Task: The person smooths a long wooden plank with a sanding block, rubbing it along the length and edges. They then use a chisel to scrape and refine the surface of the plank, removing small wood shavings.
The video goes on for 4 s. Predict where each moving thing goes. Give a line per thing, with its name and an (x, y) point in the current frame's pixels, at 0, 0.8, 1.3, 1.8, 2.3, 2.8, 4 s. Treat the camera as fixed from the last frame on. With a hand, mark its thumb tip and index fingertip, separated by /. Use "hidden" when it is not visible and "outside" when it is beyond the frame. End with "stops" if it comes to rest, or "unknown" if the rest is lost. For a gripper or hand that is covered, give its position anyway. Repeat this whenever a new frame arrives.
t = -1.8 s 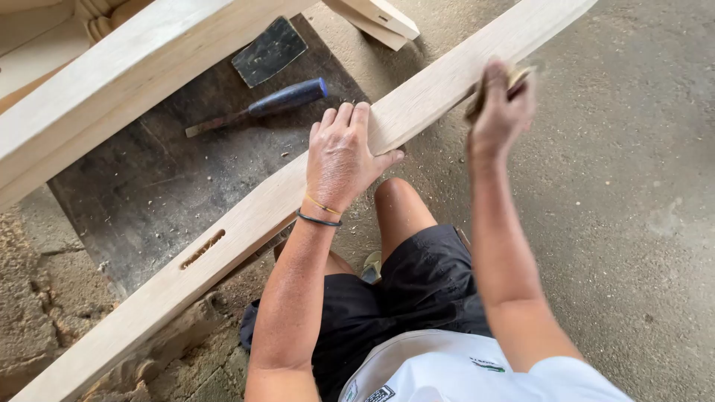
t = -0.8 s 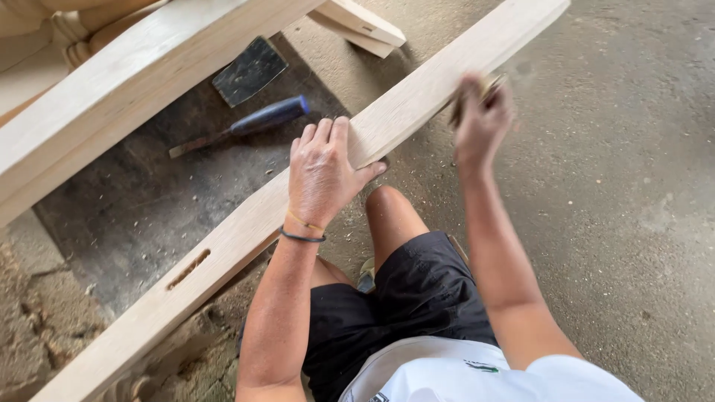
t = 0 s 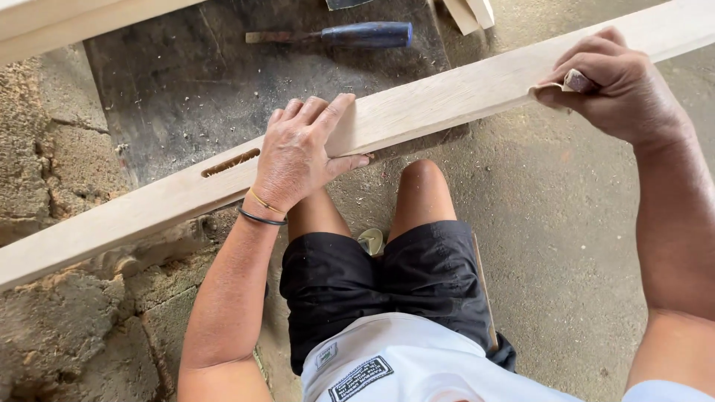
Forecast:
folded piece of sandpaper: (561, 85) (489, 105) (458, 114) (421, 126) (409, 130) (391, 134) (569, 72)
right hand: (539, 98)/(549, 88) (469, 119)/(514, 106) (440, 131)/(474, 122) (407, 137)/(437, 127) (400, 136)/(421, 128) (380, 142)/(400, 131) (546, 87)/(563, 80)

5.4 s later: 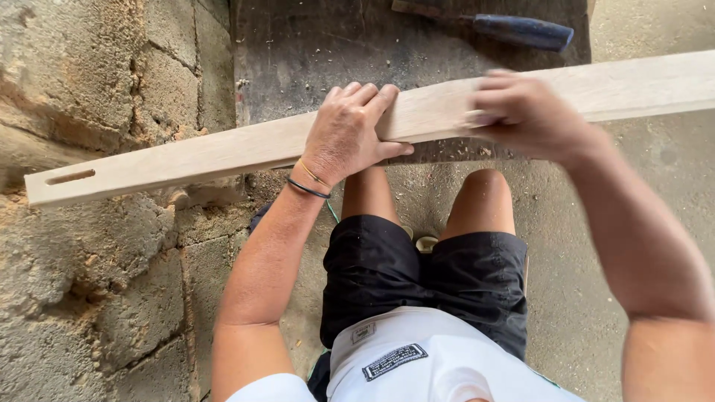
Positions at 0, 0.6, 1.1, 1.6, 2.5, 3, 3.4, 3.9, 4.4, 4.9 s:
long pale wooden plank with two slots: (441, 109) (431, 110) (438, 109) (438, 107) (440, 107) (454, 106) (495, 90) (490, 93) (475, 97) (473, 94)
folded piece of sandpaper: (480, 118) (533, 113) (629, 103) (515, 128) (490, 128) (678, 103) (564, 98) (497, 112) (449, 121) (416, 130)
left hand: (415, 153)/(392, 93) (421, 151)/(392, 98) (422, 148)/(400, 93) (424, 146)/(398, 95) (423, 145)/(399, 93) (420, 146)/(409, 90) (378, 145)/(365, 95) (360, 156)/(326, 108) stops
right hand: (461, 134)/(494, 125) (512, 130)/(545, 126) (606, 113)/(652, 116) (509, 138)/(518, 136) (494, 130)/(486, 131) (627, 110)/(640, 106) (520, 107)/(537, 100) (480, 119)/(494, 113) (435, 133)/(444, 123) (415, 120)/(407, 129)

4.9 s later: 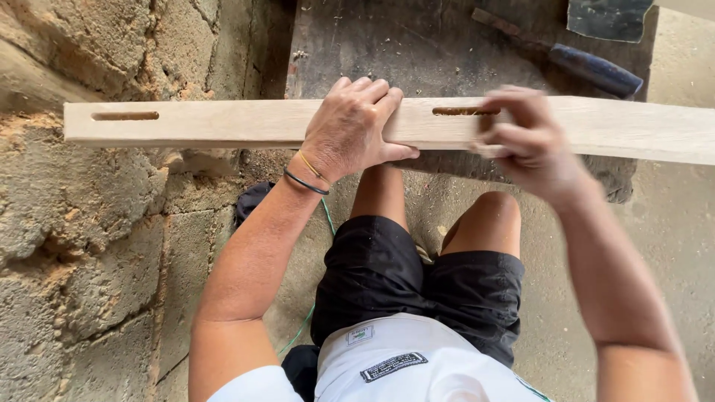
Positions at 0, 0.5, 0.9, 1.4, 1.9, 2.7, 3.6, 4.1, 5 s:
long pale wooden plank with two slots: (559, 123) (565, 127) (563, 136) (575, 125) (535, 108) (457, 126) (358, 136) (393, 130) (480, 135)
folded piece of sandpaper: (489, 146) (505, 147) (546, 152) (474, 140) (425, 137) (276, 133) (100, 126) (104, 129) (400, 149)
left hand: (419, 157)/(393, 103) (411, 160)/(397, 98) (310, 161)/(270, 113) (367, 156)/(324, 100) (307, 152)/(268, 101) (236, 143)/(175, 99) (54, 113)/(92, 78) (75, 103)/(108, 80) (188, 116)/(223, 106)
right hand: (489, 136)/(482, 143) (495, 146)/(501, 130) (524, 152)/(546, 154) (459, 140)/(480, 134) (429, 127)/(421, 124) (285, 125)/(263, 128) (86, 129)/(102, 120) (97, 130)/(101, 121) (393, 157)/(399, 152)

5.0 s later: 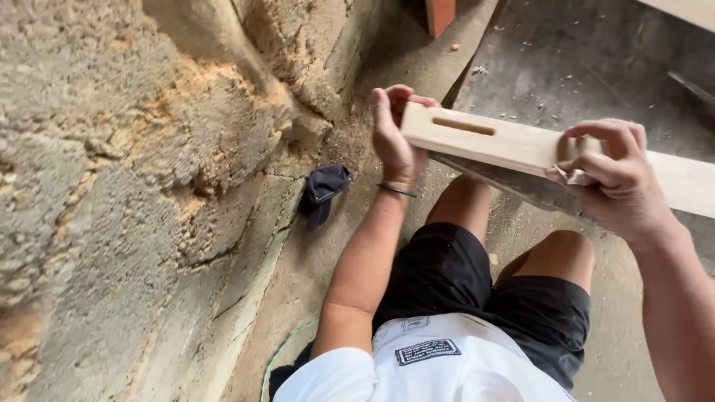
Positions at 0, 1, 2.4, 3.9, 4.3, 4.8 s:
long pale wooden plank with two slots: (681, 184) (645, 176) outside outside outside outside
folded piece of sandpaper: (567, 174) (419, 141) (427, 134) outside outside (707, 195)
left hand: (374, 94)/(408, 93) (383, 96)/(412, 94) (388, 94)/(414, 99) (404, 89)/(425, 94) (409, 87)/(425, 92) (394, 90)/(417, 92)
right hand: (555, 179)/(566, 177) (430, 144)/(418, 138) (428, 136)/(433, 135) outside outside (683, 196)/(700, 198)

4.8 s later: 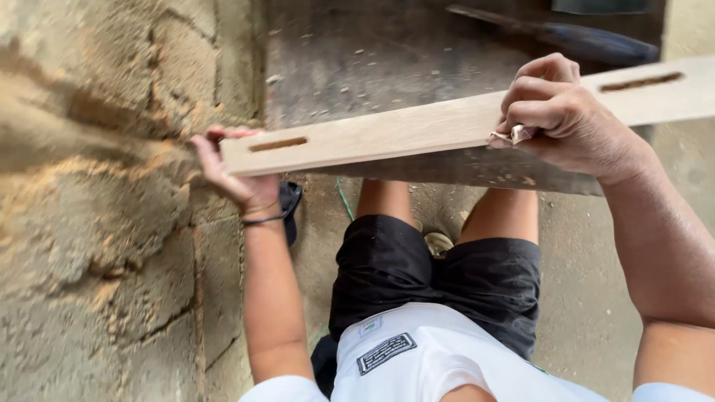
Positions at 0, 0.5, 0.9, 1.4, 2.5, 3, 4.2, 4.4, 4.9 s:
long pale wooden plank with two slots: (681, 89) (435, 140) (464, 141) (442, 152) (580, 88) (605, 89) (619, 87) (612, 84) (592, 108)
folded piece of sandpaper: (511, 135) (247, 171) (322, 176) (223, 197) (554, 128) (426, 142) (702, 88) (607, 99) outside
left hand: (193, 140)/(218, 133) (186, 148)/(209, 133) (186, 151)/(212, 136) (190, 153)/(212, 138) (74, 166)/(110, 155) (439, 128)/(415, 53) (486, 141)/(471, 81) (507, 139)/(491, 74) (525, 154)/(510, 95)
right hand: (491, 144)/(508, 140) (241, 173)/(252, 172) (328, 172)/(315, 177) (222, 187)/(215, 183) (541, 127)/(542, 129) (421, 136)/(429, 132) (661, 113)/(704, 110) (576, 119)/(629, 116) outside

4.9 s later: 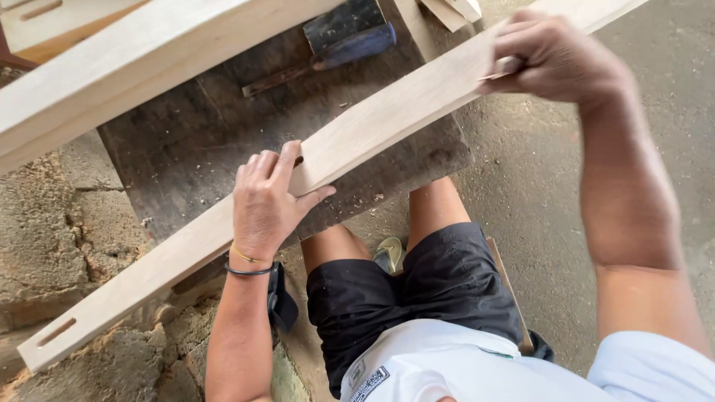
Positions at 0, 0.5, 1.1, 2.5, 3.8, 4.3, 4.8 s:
long pale wooden plank with two slots: (363, 128) (367, 130) (380, 117) (341, 146) (236, 247) (221, 264) (201, 270)
folded piece of sandpaper: (500, 70) (557, 46) outside (416, 122) (108, 331) (76, 356) (98, 342)
left hand: (337, 188)/(297, 152) (346, 186)/(308, 151) (429, 132)/(397, 69) (183, 287)/(144, 257) outside/(24, 350) outside/(24, 353) outside/(23, 347)
right hand: (480, 87)/(505, 81) (530, 68)/(552, 58) outside (409, 117)/(411, 115) (109, 339)/(73, 322) (74, 362)/(40, 347) (110, 339)/(58, 335)

